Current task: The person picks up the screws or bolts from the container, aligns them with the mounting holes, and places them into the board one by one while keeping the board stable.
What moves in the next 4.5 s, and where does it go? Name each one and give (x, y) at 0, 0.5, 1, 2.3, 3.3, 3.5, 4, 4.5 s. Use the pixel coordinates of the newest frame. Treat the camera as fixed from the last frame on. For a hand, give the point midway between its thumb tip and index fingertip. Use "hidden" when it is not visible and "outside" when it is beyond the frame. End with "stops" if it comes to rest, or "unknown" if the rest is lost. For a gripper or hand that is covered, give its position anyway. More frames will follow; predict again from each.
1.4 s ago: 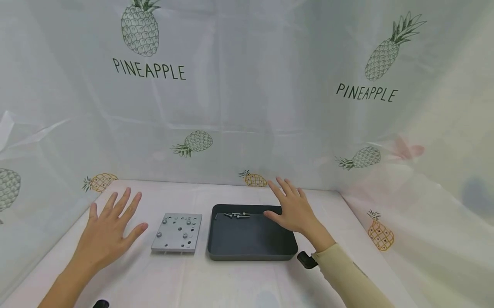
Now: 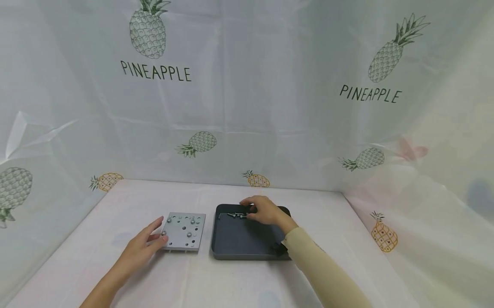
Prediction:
long silver bolt: hidden hidden hidden (241, 215) (216, 208) (208, 209) (190, 209) (182, 210)
right hand: (244, 212) (243, 219) (243, 221) (242, 219) (215, 208) (206, 208) (189, 210) (180, 210)

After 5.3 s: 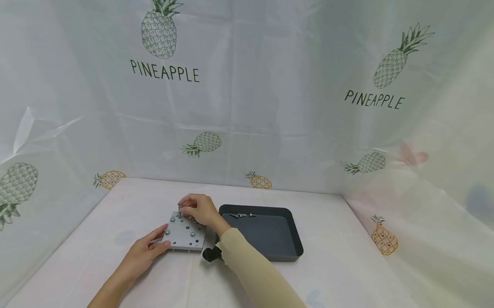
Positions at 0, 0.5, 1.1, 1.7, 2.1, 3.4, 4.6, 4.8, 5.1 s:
right hand: (177, 210) (175, 212) (174, 215) (215, 209) (245, 213) (257, 223) (255, 223) (254, 223) (250, 221)

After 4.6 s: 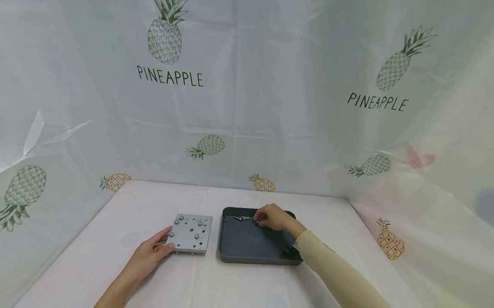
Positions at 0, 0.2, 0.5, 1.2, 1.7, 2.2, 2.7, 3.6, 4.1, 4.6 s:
silver bolt: (256, 222) (255, 221) (254, 220) (237, 217) (209, 216) (197, 214) (193, 215) stops
right hand: (259, 226) (257, 225) (253, 223) (238, 219) (208, 217) (196, 216) (192, 218) stops

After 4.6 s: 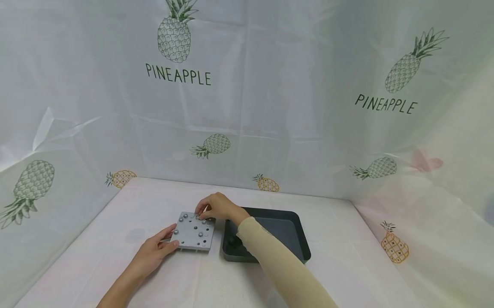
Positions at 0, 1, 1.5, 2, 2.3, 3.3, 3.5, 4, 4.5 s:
right hand: (196, 220) (249, 216) (250, 223) (252, 224) (254, 225) (252, 226) (252, 226) (252, 226) (246, 224)

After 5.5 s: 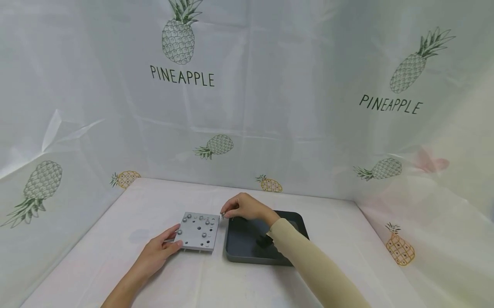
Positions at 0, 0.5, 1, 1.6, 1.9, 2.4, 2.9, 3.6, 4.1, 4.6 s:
silver bolt: (223, 216) (216, 215) (214, 216) stops
right hand: (223, 219) (215, 218) (213, 218) (212, 220) (212, 221) (213, 221) (233, 213) (253, 224) (256, 226) (258, 228)

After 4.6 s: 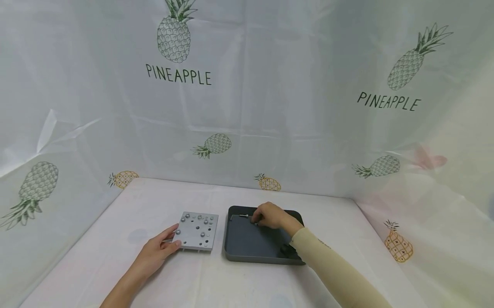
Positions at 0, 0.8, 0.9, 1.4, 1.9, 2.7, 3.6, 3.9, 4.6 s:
silver bolt: (255, 222) (254, 222) (254, 222) (253, 221) (244, 219) (226, 218) (211, 224) stops
right hand: (257, 226) (256, 227) (256, 226) (253, 224) (245, 223) (227, 223) (210, 227) (209, 228) (208, 230)

